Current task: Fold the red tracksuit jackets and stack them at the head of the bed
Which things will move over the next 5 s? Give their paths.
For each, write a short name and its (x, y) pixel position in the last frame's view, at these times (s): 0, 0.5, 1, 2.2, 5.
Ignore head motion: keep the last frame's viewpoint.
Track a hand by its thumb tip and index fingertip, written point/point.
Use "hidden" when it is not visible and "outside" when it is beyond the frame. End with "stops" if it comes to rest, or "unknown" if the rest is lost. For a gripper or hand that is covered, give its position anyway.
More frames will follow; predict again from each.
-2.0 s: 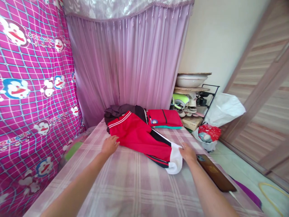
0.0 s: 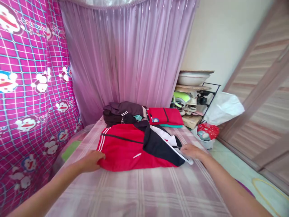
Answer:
red, white and navy tracksuit jacket: (140, 146) (135, 149) (140, 152) (135, 147) (145, 150)
left hand: (100, 164)/(104, 161) (96, 176)/(97, 176) (110, 130)/(111, 131) (118, 134)/(118, 133) (102, 149)/(99, 154)

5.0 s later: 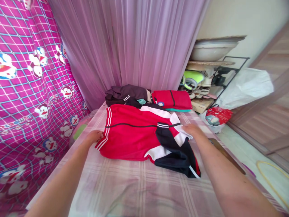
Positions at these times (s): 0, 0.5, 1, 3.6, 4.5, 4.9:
red, white and navy tracksuit jacket: (148, 134) (147, 134) (148, 134) (144, 137) (142, 135) (142, 136)
left hand: (105, 133)/(104, 137) (108, 131)/(107, 133) (107, 133)/(104, 137) (103, 126)/(106, 128) (103, 126)/(101, 124) (116, 132)/(116, 127)
right hand: (180, 127)/(183, 129) (182, 126)/(182, 127) (181, 127)/(183, 127) (143, 109)/(142, 110) (117, 110)/(116, 107) (136, 118)/(137, 120)

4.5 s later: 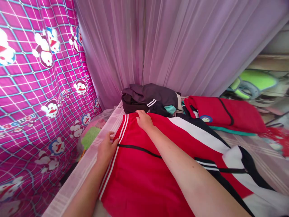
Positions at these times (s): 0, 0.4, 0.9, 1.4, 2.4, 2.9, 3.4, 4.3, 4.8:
red, white and navy tracksuit jacket: (174, 166) (178, 171) (179, 169) (183, 173) (172, 162) (175, 165) (175, 163) (177, 167) (173, 170)
left hand: (117, 139)/(114, 134) (136, 156)/(135, 144) (148, 168)/(147, 153) (154, 179)/(152, 160) (154, 180)/(153, 161) (154, 188)/(153, 166) (154, 198)/(156, 176) (156, 200)/(157, 178) (116, 152)/(115, 147)
right hand: (137, 117)/(135, 113) (167, 137)/(166, 138) (223, 184)/(216, 170) (278, 173)/(269, 158) outside/(262, 215) outside (276, 198)/(264, 190) (219, 145)/(218, 137) (171, 119)/(165, 118)

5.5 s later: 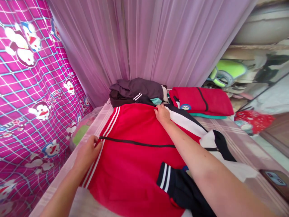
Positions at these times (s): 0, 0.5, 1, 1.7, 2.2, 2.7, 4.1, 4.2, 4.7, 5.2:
left hand: (102, 143)/(100, 143) (101, 150)/(98, 153) (98, 159)/(96, 149) (130, 176)/(133, 161) (129, 176)/(133, 161) (129, 176)/(132, 160) (130, 174)/(131, 173) stops
right hand: (155, 110)/(155, 109) (148, 142)/(146, 131) (158, 170)/(155, 153) (228, 198)/(231, 210) (245, 177)/(242, 174) (243, 192)/(242, 196) (155, 118)/(152, 114) (146, 113)/(144, 108) (146, 118)/(144, 118) (141, 116)/(140, 115)

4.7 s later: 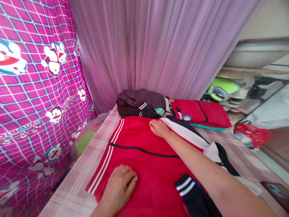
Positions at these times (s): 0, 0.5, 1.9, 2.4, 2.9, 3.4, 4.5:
red, white and navy tracksuit jacket: (163, 163) (164, 164) (165, 161) (164, 160) (167, 162) (167, 162) (161, 156)
left hand: (136, 177)/(138, 179) (136, 178)/(138, 180) (110, 162)/(111, 167) (102, 160)/(96, 168) (103, 162)/(99, 162) (103, 158)/(103, 152) (126, 152)/(124, 141)
right hand: (151, 125)/(149, 125) (146, 124)/(145, 123) (126, 119)/(130, 121) (131, 106)/(131, 105) (121, 128)/(119, 125) (144, 151)/(142, 148) (220, 161)/(220, 157)

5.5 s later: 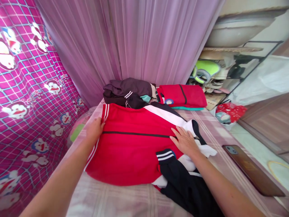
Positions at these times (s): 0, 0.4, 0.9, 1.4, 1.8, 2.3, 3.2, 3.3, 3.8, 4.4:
red, white and navy tracksuit jacket: (150, 142) (149, 142) (151, 142) (148, 141) (149, 142) (153, 151) (149, 144) stops
left hand: (104, 123)/(101, 122) (104, 125)/(98, 127) (96, 142)/(91, 140) (119, 144)/(118, 133) unknown
right hand: (172, 136)/(171, 129) (172, 136)/(171, 128) (172, 136)/(171, 128) (171, 135)/(171, 128) (176, 149)/(185, 159) (217, 150)/(210, 146) (191, 114)/(190, 113) (186, 123)/(185, 122) (204, 175)/(192, 158) (191, 161)/(187, 152)

